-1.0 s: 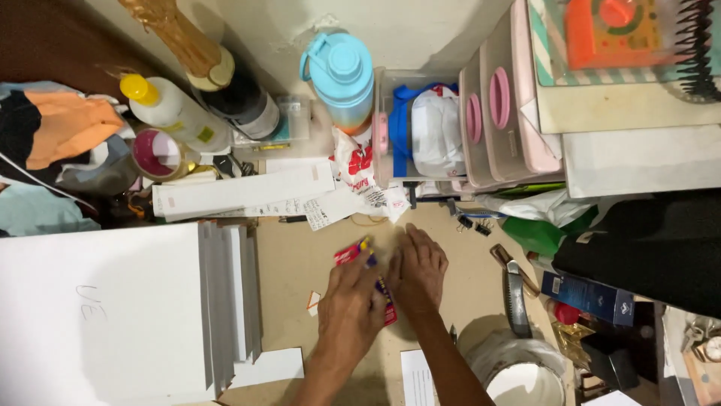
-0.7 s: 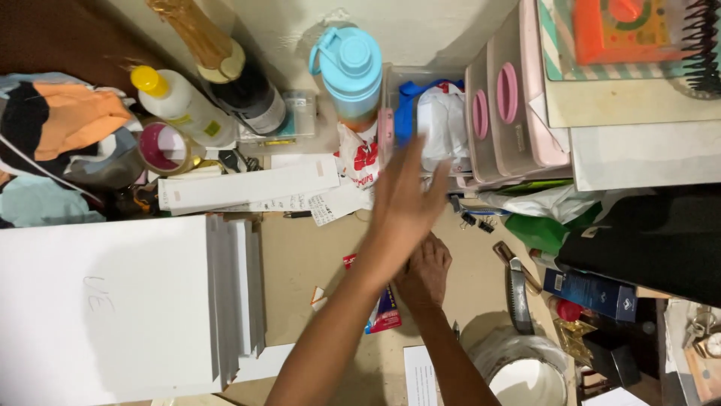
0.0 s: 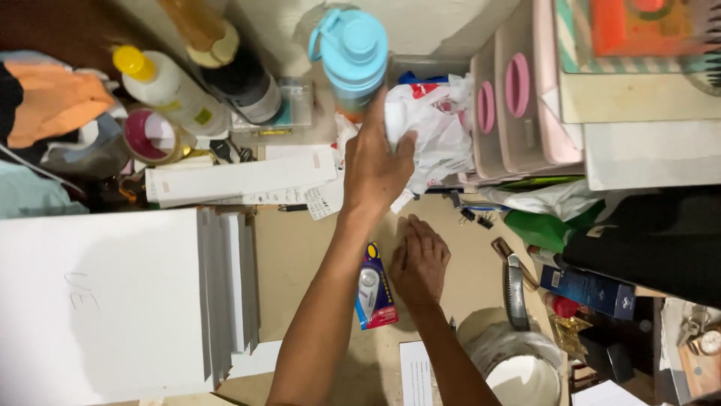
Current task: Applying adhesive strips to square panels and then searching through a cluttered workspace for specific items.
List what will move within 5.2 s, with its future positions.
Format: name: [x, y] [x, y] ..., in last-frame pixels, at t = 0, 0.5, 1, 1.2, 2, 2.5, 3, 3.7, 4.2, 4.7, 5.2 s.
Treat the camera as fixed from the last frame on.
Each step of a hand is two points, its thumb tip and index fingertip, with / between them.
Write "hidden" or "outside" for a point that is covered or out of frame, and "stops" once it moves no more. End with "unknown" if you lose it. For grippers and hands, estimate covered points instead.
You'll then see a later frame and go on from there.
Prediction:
white plastic bag with red print: [430, 133] [363, 225] [349, 257] stops
blue lanyard: [417, 79] [417, 79] [417, 79] [417, 79] [417, 79] [417, 79] [417, 79] [417, 79] [417, 79] [419, 96] [424, 108]
left hand: [409, 134]/[383, 89] [305, 231]/[299, 193] [415, 184]/[422, 160] [478, 148]/[479, 130] [433, 149]/[443, 130] [442, 126]/[439, 128] [499, 148]/[508, 126] [501, 143]/[514, 118] [423, 122]/[442, 110] [416, 135]/[425, 111] [394, 106]/[409, 118]
right hand: [401, 243]/[403, 224] [400, 255]/[410, 238] [406, 247]/[407, 228] [401, 241]/[403, 221] stops

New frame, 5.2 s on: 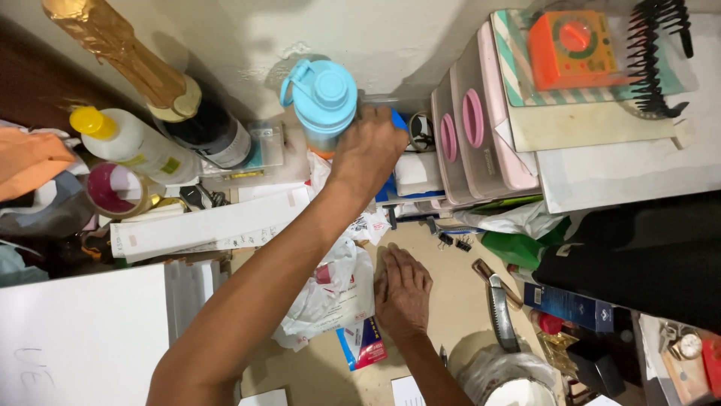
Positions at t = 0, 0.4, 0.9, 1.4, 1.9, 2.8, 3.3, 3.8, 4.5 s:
white plastic bag with red print: [330, 293] [330, 293] [330, 293] [330, 293] [330, 293] [330, 293] [331, 281] [324, 302] [386, 192]
blue lanyard: [394, 141] [379, 137] [380, 140] [417, 155] [404, 153] stops
left hand: [366, 141]/[381, 151] [377, 177]/[383, 172] [380, 186]/[375, 175] [409, 161]/[416, 164] [388, 226]/[386, 224] [367, 350]/[337, 337] [310, 291]/[300, 270] [325, 358]/[325, 306] [357, 200]/[350, 195]

